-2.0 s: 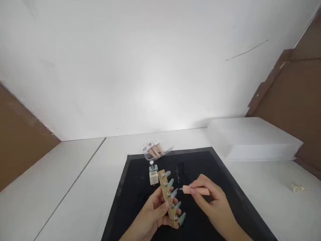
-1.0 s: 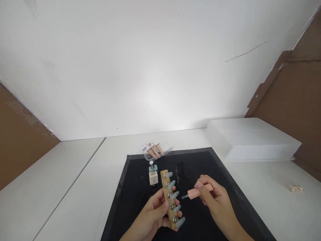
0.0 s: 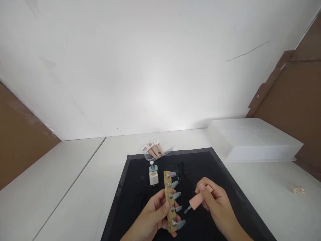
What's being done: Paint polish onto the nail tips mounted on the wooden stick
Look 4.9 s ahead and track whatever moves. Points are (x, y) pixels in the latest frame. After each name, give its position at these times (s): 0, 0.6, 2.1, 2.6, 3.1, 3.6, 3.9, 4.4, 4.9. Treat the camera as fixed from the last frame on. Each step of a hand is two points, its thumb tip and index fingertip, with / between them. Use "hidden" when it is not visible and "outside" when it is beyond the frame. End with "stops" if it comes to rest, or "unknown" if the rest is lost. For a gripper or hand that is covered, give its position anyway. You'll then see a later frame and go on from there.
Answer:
left hand: (173, 199)/(177, 191) (172, 198)/(177, 192) (174, 198)/(176, 187) (174, 199)/(175, 188) (173, 198)/(175, 188) (172, 199)/(174, 188) (174, 201)/(175, 190) (176, 206)/(176, 193) (175, 209)/(175, 197)
right hand: (197, 182)/(197, 197) (198, 181)/(196, 196) (191, 189)/(197, 198) (192, 194)/(198, 202) (191, 193)/(197, 201) (195, 187)/(198, 196) (194, 190)/(196, 196) (191, 190)/(195, 199) (195, 192)/(199, 201)

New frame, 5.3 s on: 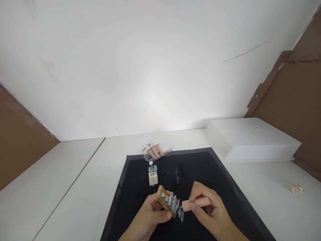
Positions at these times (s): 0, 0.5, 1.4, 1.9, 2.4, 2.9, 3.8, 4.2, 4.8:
wooden stick with nail tips: (167, 202) (166, 204) (166, 202) (166, 199) (165, 202) (165, 200) (169, 201) (165, 197) (161, 194)
pink-handled nail polish brush: (196, 204) (198, 195) (197, 195) (194, 204) (195, 195) (196, 198) (193, 193) (197, 191) (197, 191)
left hand: (174, 214)/(173, 197) (173, 218)/(173, 201) (172, 212)/(171, 197) (172, 211)/(171, 195) (172, 214)/(172, 200) (169, 204)/(171, 191) (167, 196)/(174, 191) (164, 195)/(169, 185) (164, 199)/(164, 178)
right hand: (191, 200)/(193, 209) (192, 190)/(195, 200) (191, 189)/(194, 197) (189, 201)/(192, 208) (190, 190)/(193, 197) (192, 192)/(193, 200) (188, 190)/(185, 193) (191, 186)/(190, 191) (192, 185)/(193, 193)

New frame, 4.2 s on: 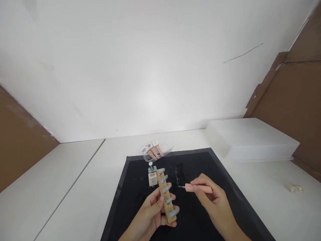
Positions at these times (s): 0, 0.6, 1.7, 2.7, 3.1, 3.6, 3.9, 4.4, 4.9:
wooden stick with nail tips: (167, 195) (163, 193) (160, 190) (159, 195) (160, 192) (159, 193) (159, 191) (159, 195) (158, 189)
pink-handled nail polish brush: (198, 189) (198, 189) (196, 199) (196, 192) (194, 197) (195, 194) (193, 199) (194, 191) (195, 199)
left hand: (165, 193)/(170, 184) (166, 197)/(165, 177) (170, 204)/(166, 183) (170, 208)/(167, 188) (171, 206)/(168, 186) (169, 205)/(166, 187) (171, 204)/(167, 185) (170, 207)/(166, 188) (168, 200)/(164, 183)
right hand: (193, 184)/(191, 189) (193, 182)/(194, 191) (189, 189)/(194, 202) (191, 183)/(192, 195) (187, 189)/(189, 201) (191, 185)/(193, 198) (188, 194)/(189, 204) (189, 185)/(190, 195) (191, 193)/(191, 201)

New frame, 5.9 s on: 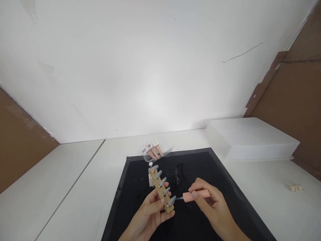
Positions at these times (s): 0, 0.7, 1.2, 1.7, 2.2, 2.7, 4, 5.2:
wooden stick with nail tips: (161, 189) (163, 188) (162, 191) (161, 194) (160, 197) (159, 198) (161, 201) (166, 195)
pink-handled nail polish brush: (196, 195) (193, 196) (196, 193) (195, 199) (193, 199) (194, 197) (191, 204) (192, 197)
left hand: (166, 197)/(167, 184) (167, 195)/(169, 186) (168, 200)/(168, 184) (170, 209)/(167, 190) (172, 212)/(169, 194) (170, 213)/(168, 195) (172, 213)/(169, 195) (172, 202)/(173, 190)
right hand: (192, 189)/(190, 196) (188, 191)/(184, 195) (190, 187)/(188, 195) (192, 196)/(188, 199) (189, 195)/(187, 201) (190, 192)/(190, 202) (186, 201)/(184, 206) (189, 193)/(187, 200)

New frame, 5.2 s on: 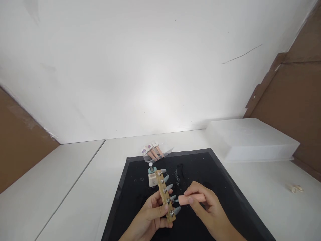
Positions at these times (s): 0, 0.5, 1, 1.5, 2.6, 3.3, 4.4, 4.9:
wooden stick with nail tips: (166, 196) (165, 198) (164, 197) (169, 200) (163, 202) (166, 203) stops
pink-handled nail polish brush: (191, 199) (191, 195) (193, 194) (189, 198) (195, 198) (190, 206) (195, 194) (192, 199)
left hand: (171, 204)/(173, 191) (170, 205)/(172, 191) (170, 209)/(170, 190) (173, 211)/(177, 199) (171, 221)/(171, 199) (176, 221)/(173, 203) (173, 214)/(173, 198) (174, 219)/(175, 197)
right hand: (188, 195)/(186, 202) (187, 189)/(186, 197) (189, 188)/(187, 194) (186, 198)/(181, 197) (196, 190)/(190, 199) (187, 204)/(183, 207) (192, 186)/(188, 196) (190, 194)/(186, 200)

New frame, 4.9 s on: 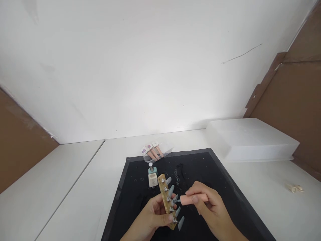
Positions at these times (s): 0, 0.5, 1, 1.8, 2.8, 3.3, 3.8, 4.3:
pink-handled nail polish brush: (193, 199) (197, 193) (193, 199) (194, 197) (195, 195) (193, 202) (193, 203) (197, 191)
left hand: (175, 220)/(176, 196) (172, 219)/(174, 197) (174, 220)/(175, 197) (176, 223)/(176, 205) (176, 221)/(175, 207) (177, 215)/(176, 202) stops
right hand: (191, 194)/(187, 200) (194, 185)/(190, 195) (191, 194)/(187, 199) (192, 190)/(188, 199) (192, 187)/(189, 196) (190, 197)/(186, 203) (192, 196)/(186, 202) (192, 187)/(190, 189)

